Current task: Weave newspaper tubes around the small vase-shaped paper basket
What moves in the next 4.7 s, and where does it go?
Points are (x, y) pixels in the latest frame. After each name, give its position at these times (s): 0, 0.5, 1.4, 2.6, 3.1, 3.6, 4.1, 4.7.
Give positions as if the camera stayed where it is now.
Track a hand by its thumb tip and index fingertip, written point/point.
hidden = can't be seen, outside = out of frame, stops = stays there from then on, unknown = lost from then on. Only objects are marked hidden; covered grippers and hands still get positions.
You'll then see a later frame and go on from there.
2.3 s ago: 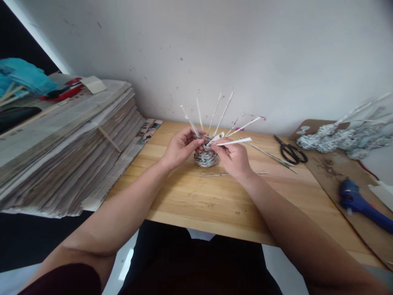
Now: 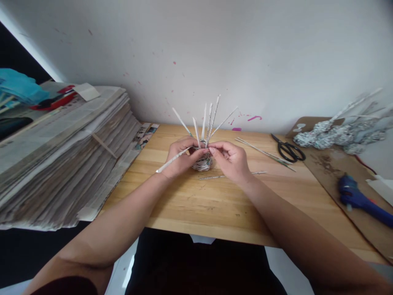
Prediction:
left hand: (209, 150)/(205, 149) (207, 152)/(205, 153) (206, 146)/(200, 148) (208, 153)/(204, 153) (206, 151)/(201, 149) (199, 147)/(202, 143) stops
right hand: (210, 149)/(206, 148) (213, 143)/(214, 141) (230, 134)/(218, 146) (208, 152)/(208, 152) stops

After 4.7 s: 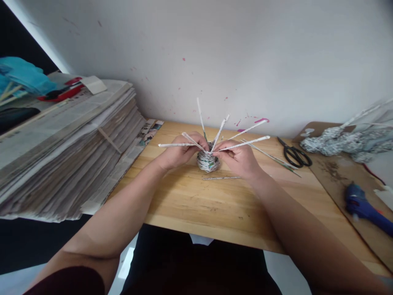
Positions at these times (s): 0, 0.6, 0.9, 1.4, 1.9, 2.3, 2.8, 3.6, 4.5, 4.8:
left hand: (205, 147)/(207, 153) (210, 153)/(203, 153) (207, 147)/(204, 145) (210, 144)/(204, 142) (201, 132)/(195, 134) (198, 155)/(194, 139) (210, 151)/(215, 147) (217, 138)/(218, 137) (223, 119)/(233, 119) (191, 138)/(192, 136)

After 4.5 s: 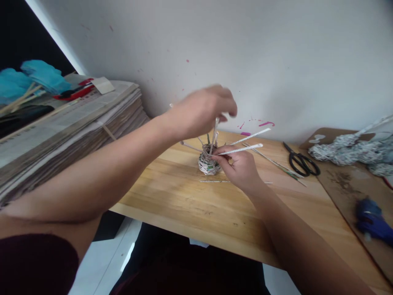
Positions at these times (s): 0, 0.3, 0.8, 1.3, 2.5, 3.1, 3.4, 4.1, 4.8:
left hand: (221, 122)/(231, 122) (190, 140)/(192, 137) (213, 158)/(215, 149) (201, 157)/(206, 142) (214, 149)/(208, 149) (217, 151)/(210, 149) (218, 150)/(213, 149) (220, 152)/(214, 150) (214, 145)/(210, 147)
right hand: (213, 156)/(210, 158) (213, 155)/(211, 156) (214, 153)/(210, 154) (214, 152)/(212, 153) (228, 152)/(217, 151) (217, 150)/(218, 149) (220, 149)/(218, 149) (220, 147)/(221, 147) (223, 144)/(225, 147)

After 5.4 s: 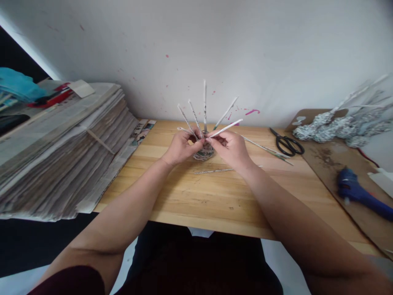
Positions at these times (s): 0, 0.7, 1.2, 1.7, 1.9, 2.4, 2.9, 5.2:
blue hot glue gun: (356, 191) (356, 191) (356, 191) (356, 191) (356, 191) (356, 191) (356, 191) (360, 171)
left hand: (206, 142)/(201, 142) (198, 135)/(200, 128) (167, 120)/(164, 114) (203, 145)/(207, 130) (204, 144)/(205, 140) (206, 140)/(200, 140) (206, 145)/(201, 143) (197, 135)/(197, 133)
right hand: (207, 139)/(205, 137) (207, 138)/(206, 141) (207, 138)/(207, 142) (206, 140)/(207, 145) (205, 140)/(207, 146) (211, 139)/(208, 139) (205, 140)/(206, 143) (324, 179)/(324, 181)

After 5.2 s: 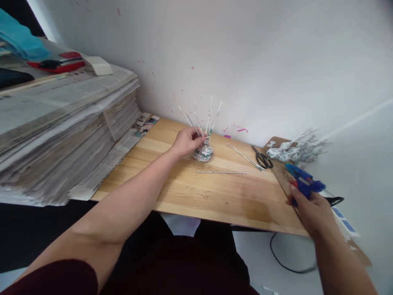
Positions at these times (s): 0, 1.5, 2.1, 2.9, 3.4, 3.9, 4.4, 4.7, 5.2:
blue hot glue gun: (304, 180) (230, 157) (231, 157) (254, 172) (305, 195) (305, 200) (302, 198) stops
thin rolled newspaper tube: (222, 172) (222, 172) (222, 172) (222, 172) (222, 172) (222, 172) (222, 172) (229, 171) (235, 147)
right hand: (286, 185)/(285, 187) (221, 164)/(224, 174) (222, 164)/(224, 171) (252, 178)/(252, 170) (307, 200)/(305, 191) (304, 208)/(306, 198) (213, 177)/(211, 174) (209, 166)/(208, 169) (216, 140)/(214, 142)

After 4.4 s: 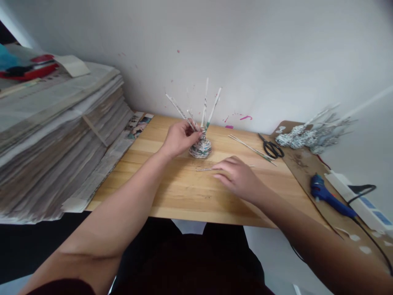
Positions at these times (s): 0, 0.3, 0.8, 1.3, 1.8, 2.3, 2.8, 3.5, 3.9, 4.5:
thin rolled newspaper tube: (216, 169) (234, 163) (239, 134) (240, 136) (240, 135) (240, 136) (241, 138) (233, 138) (228, 139) (244, 140)
left hand: (203, 134)/(199, 131) (203, 133)/(200, 131) (204, 135)/(203, 133) (205, 137)/(205, 135) (205, 138)/(205, 136) (206, 138)/(205, 137) (208, 141)/(206, 139) stops
right hand: (216, 174)/(213, 171) (210, 163)/(209, 165) (215, 132)/(212, 136) (214, 135)/(212, 137) (214, 135)/(212, 138) (213, 136)/(211, 138) (214, 140)/(211, 139) (213, 142)/(213, 139) (213, 141)/(210, 141) (213, 141)/(211, 143)

